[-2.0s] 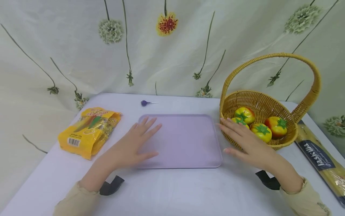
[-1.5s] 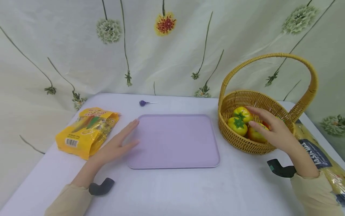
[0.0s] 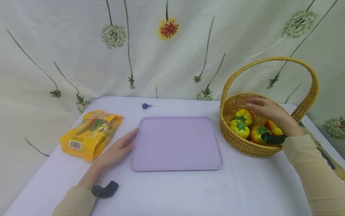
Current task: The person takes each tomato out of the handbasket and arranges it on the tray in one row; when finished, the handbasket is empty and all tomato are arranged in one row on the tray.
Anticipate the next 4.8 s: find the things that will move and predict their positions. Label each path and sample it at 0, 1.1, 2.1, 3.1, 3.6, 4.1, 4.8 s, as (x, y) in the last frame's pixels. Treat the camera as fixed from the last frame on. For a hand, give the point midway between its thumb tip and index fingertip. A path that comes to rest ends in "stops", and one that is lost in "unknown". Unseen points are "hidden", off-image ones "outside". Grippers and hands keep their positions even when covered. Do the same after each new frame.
yellow-red tomato: (244, 118) (244, 117) hidden (151, 116) (146, 121) stops
right hand: (238, 102) (235, 112) unknown

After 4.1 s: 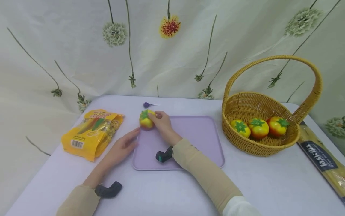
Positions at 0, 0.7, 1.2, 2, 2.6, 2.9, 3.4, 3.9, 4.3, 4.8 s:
right hand: (145, 113) (150, 113) (169, 102) (240, 97) (236, 113) (231, 117) (228, 120) (226, 121) (226, 121) (228, 119)

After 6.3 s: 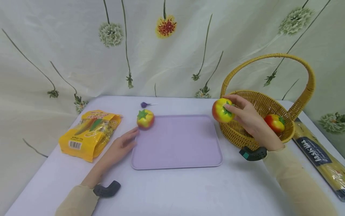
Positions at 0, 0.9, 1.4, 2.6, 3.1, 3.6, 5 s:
yellow-red tomato: (223, 110) (165, 120) stops
right hand: (215, 101) (158, 112) (155, 113) (164, 108) (188, 105) (237, 99) (240, 118)

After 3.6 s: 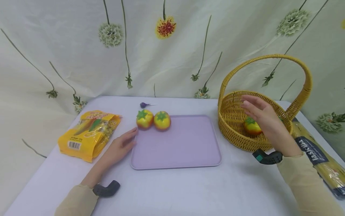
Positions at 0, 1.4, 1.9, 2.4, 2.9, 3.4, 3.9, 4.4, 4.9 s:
yellow-red tomato: (253, 126) (249, 128) (247, 128) (249, 121) (224, 109) (184, 119) (180, 119) stops
right hand: (235, 100) (239, 118) (235, 121) (237, 113) (216, 100) (176, 112) (173, 112) (173, 112) (183, 112)

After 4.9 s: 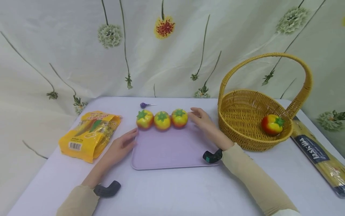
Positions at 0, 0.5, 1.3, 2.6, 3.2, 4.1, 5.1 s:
yellow-red tomato: (272, 125) (272, 125) (272, 125) (260, 125) (258, 124) (227, 114) hidden
right hand: (183, 111) (216, 108) (264, 104) (244, 117) (243, 117) (214, 106) unknown

